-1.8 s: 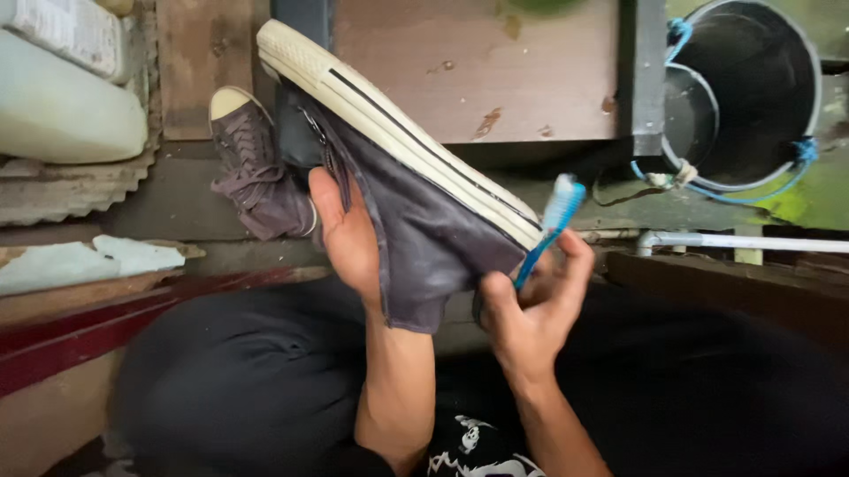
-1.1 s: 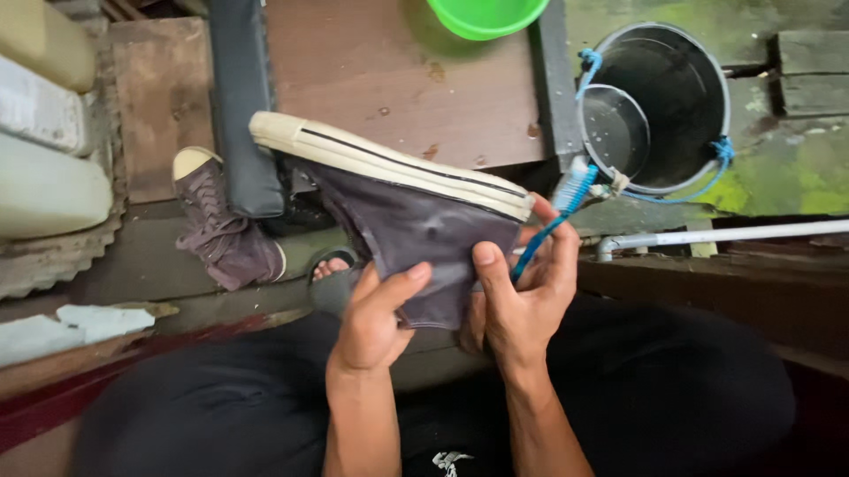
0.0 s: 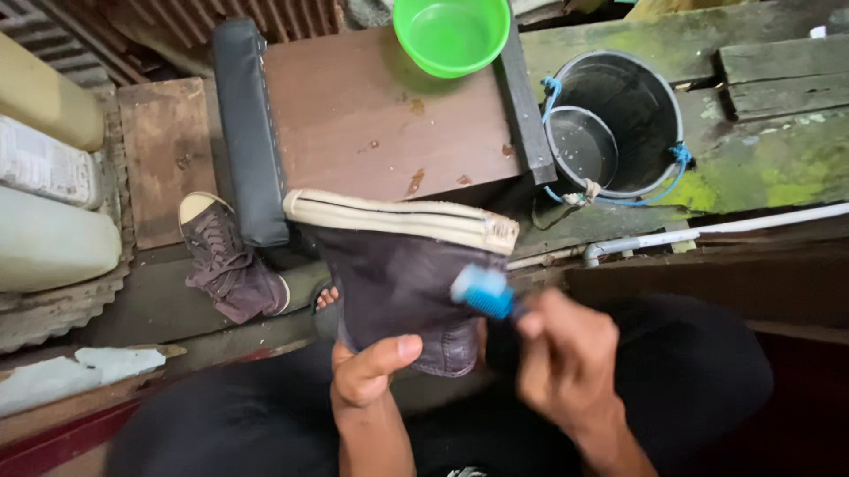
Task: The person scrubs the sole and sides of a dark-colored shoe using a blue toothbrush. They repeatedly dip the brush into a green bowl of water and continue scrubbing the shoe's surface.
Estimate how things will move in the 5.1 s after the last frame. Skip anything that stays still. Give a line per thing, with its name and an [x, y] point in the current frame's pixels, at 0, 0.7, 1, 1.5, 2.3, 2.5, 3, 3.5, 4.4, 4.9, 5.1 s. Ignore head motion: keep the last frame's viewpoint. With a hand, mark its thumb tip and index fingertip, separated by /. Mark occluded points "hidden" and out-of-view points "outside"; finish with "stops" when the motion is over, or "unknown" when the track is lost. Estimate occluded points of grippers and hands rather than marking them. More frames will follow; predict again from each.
dark purple high-top sneaker: [402, 265] [412, 252] [393, 249] [390, 249] [429, 249] [441, 250] [437, 223] [342, 250] [346, 226] [377, 234] [376, 229]
blue toothbrush: [511, 305] [589, 230] [574, 209] [573, 209] [581, 194] [598, 203] [607, 225] [486, 253] [484, 246] [517, 242] [513, 247]
left hand: [409, 336]/[390, 274] [462, 311]/[465, 286] [474, 306]/[469, 269] [460, 299]/[463, 261] [484, 312]/[496, 285] [503, 309]/[515, 285] [430, 283]/[432, 221] [319, 284]/[299, 212] [388, 245]/[336, 206] [415, 238]/[359, 195] [419, 237]/[365, 198]
right hand: [535, 317]/[527, 323] [588, 256]/[576, 281] [581, 239]/[576, 267] [573, 231]/[565, 261] [564, 238]/[551, 191] [566, 228]/[561, 200] [571, 244]/[560, 213] [462, 268]/[457, 251] [475, 260]/[458, 252] [484, 257]/[499, 227] [479, 262]/[507, 221]

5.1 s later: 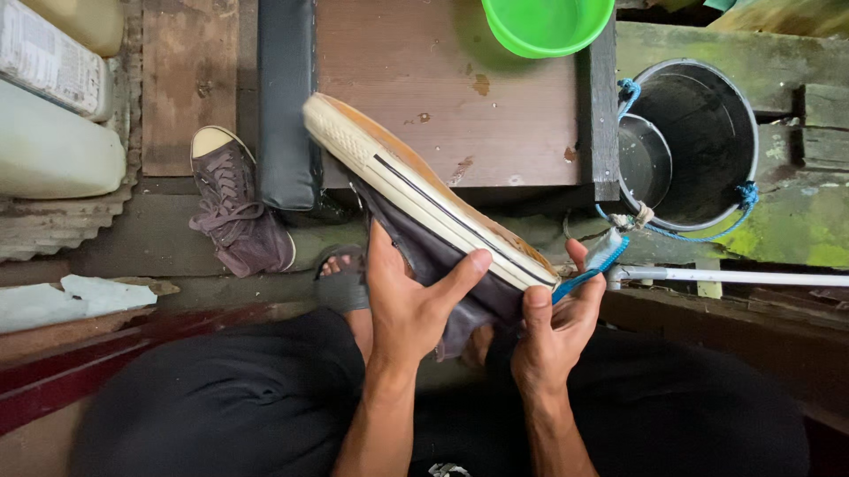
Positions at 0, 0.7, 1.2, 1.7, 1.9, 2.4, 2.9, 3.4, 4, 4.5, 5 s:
dark purple high-top sneaker: [427, 228] [415, 234] [415, 225] [394, 226] [399, 227] [396, 229] [400, 232] [396, 229] [387, 236] stops
blue toothbrush: [578, 280] [574, 283] [574, 289] [552, 281] [545, 293] [547, 298] [547, 306] [537, 308] [523, 283] stops
left hand: [484, 254]/[423, 191] [366, 232]/[380, 267] [456, 254]/[406, 207] [406, 242]/[405, 220] [361, 230]/[378, 224] [406, 233]/[387, 202] [343, 225]/[356, 195] [319, 221]/[351, 220] [347, 248]/[369, 278] [313, 243]/[340, 281] [350, 260]/[359, 291]
right hand: [539, 291]/[571, 244] [533, 299]/[560, 250] [531, 308]/[567, 252] [515, 307]/[543, 251] [506, 314]/[543, 256] [504, 320]/[548, 261] [498, 323]/[551, 267] [488, 324]/[543, 272] [497, 308]/[511, 260] [484, 313]/[505, 262] [499, 304]/[505, 260]

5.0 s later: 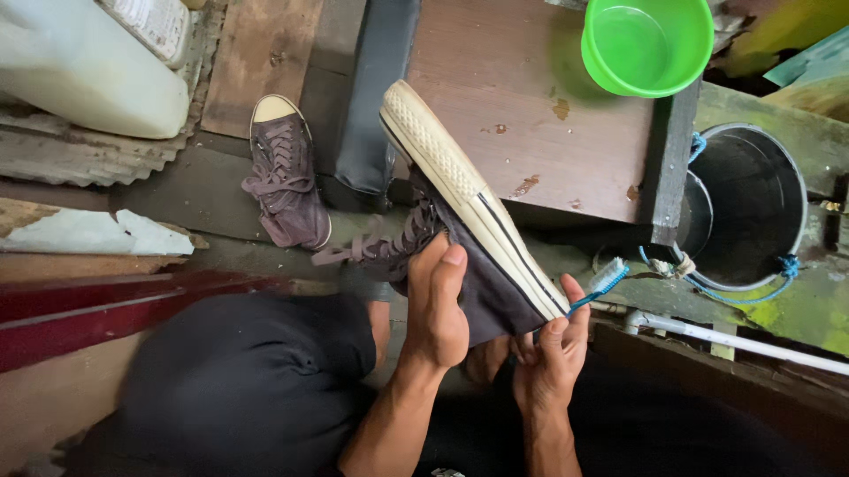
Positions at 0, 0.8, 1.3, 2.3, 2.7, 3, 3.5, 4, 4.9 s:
dark purple high-top sneaker: [464, 232] [510, 232] [479, 228] [440, 242] [416, 246] [448, 245] [486, 237] [499, 233] [426, 184]
blue toothbrush: [581, 302] [629, 309] [623, 314] [641, 255] [653, 211] [703, 214] [722, 188] [704, 186] [725, 208]
left hand: [450, 248]/[447, 281] [499, 261]/[532, 252] [492, 276]/[491, 235] [405, 308]/[383, 204] [389, 304]/[371, 194] [406, 291]/[401, 195] [458, 283]/[451, 192] [473, 283]/[476, 185] [375, 266]/[409, 258]
right hand: [561, 322]/[564, 281] [612, 321]/[602, 287] [611, 336]/[594, 284] [605, 284]/[622, 262] [638, 251]/[655, 224] [686, 252]/[705, 233] [706, 222]/[718, 206] [685, 223]/[711, 209] [440, 284]/[473, 119]

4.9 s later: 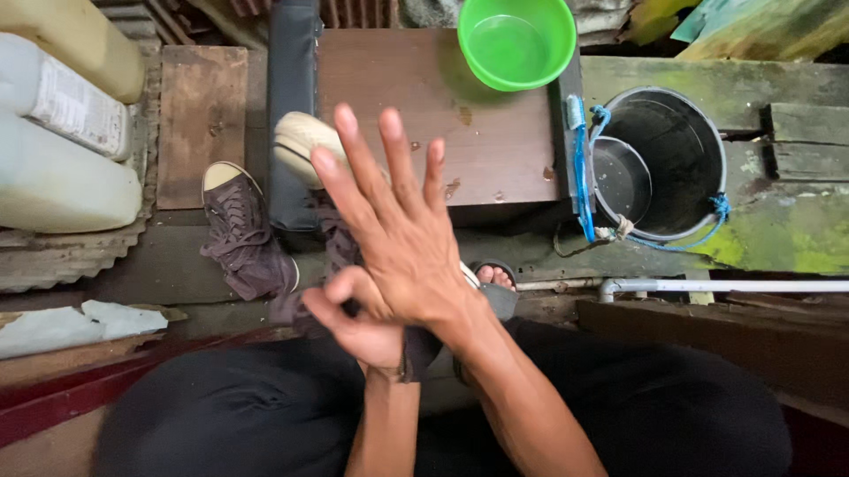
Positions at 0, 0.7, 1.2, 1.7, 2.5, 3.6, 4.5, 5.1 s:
dark purple high-top sneaker: [338, 212] [365, 247] [342, 220] [326, 254] [378, 220] [339, 221] [337, 237] [332, 206]
left hand: [309, 295]/[338, 281] [274, 301]/[333, 242] [267, 296]/[320, 242] [245, 308]/[283, 250] [372, 327]/[368, 241] [371, 325]/[357, 304] [313, 361]/[387, 320] [321, 345]/[376, 270]
right hand: [328, 296]/[326, 152] [475, 458]/[455, 304] [279, 367]/[307, 205] [464, 438]/[478, 339] [578, 270]/[542, 205] [334, 331]/[362, 169] [364, 348]/[383, 221] [356, 375]/[358, 192]

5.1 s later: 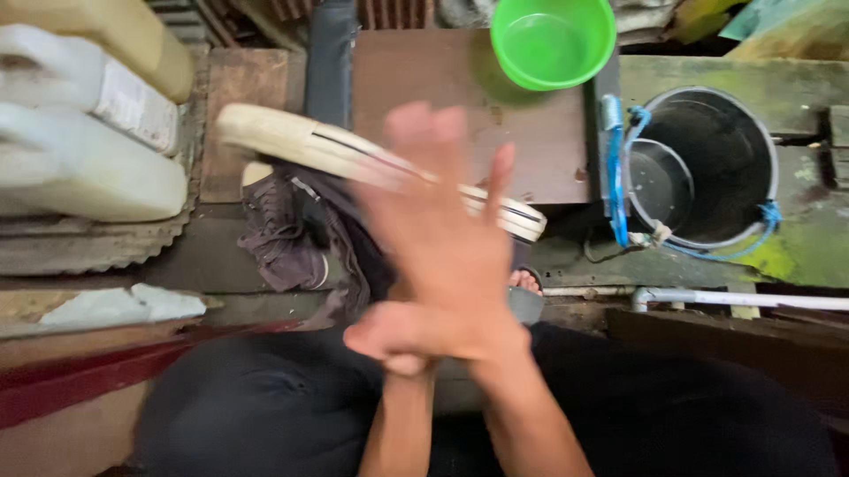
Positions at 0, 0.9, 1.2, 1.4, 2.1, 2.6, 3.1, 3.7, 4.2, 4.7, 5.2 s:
dark purple high-top sneaker: [365, 199] [363, 232] [418, 222] [436, 216] [387, 239] [382, 241] [392, 237] [374, 230] [392, 218] [370, 245] [363, 238]
left hand: [350, 332]/[405, 263] [352, 329]/[362, 241] [447, 311]/[439, 278] [464, 323]/[437, 326] [415, 298]/[364, 223] [397, 314]/[351, 240] [358, 300]/[347, 205] [383, 303]/[375, 225] [435, 253]/[391, 171] [423, 265]/[374, 203] [359, 258]/[341, 189]
right hand: [389, 352]/[395, 179] [535, 247]/[530, 199] [570, 264]/[520, 190] [567, 278]/[543, 185] [499, 341]/[562, 184] [484, 350]/[563, 187] [494, 297]/[516, 190] [507, 276]/[451, 229] [518, 275]/[478, 235] [533, 281]/[461, 202] [560, 279]/[468, 192]

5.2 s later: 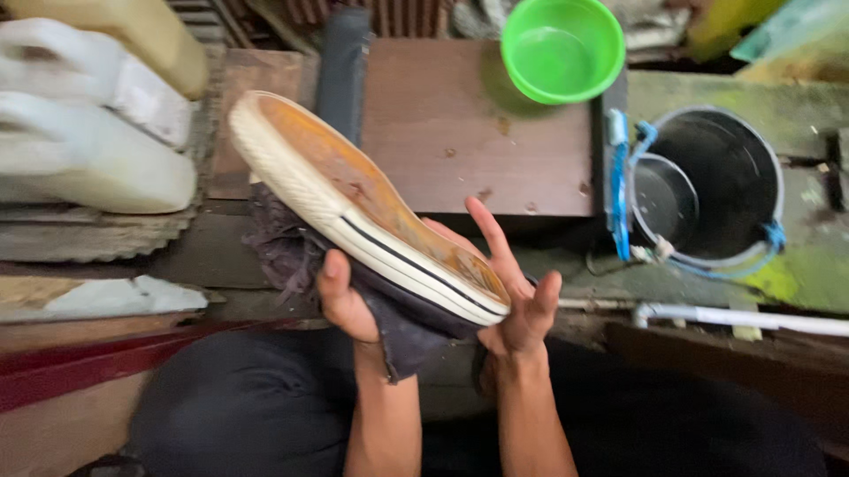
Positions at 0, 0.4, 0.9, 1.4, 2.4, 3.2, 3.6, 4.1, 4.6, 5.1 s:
dark purple high-top sneaker: [365, 238] [400, 240] [451, 341] [443, 366] [587, 94] [390, 80] [407, 64] [434, 84] stops
blue toothbrush: [618, 183] [618, 183] [618, 183] [618, 183] hidden [620, 165] [615, 168] [622, 94] [607, 54] [579, 58]
left hand: [360, 258]/[346, 190] [390, 289]/[401, 220] [402, 254]/[509, 214] [309, 255]/[457, 285] [735, 178]/[716, 29] [442, 155]/[453, 84] [455, 102]/[454, 75] [481, 154]/[482, 119] [492, 138]/[485, 121] [485, 140]/[480, 123]
right hand: [557, 288]/[471, 199] [606, 281]/[523, 194] [770, 420]/[643, 226] outside/[559, 262] unknown

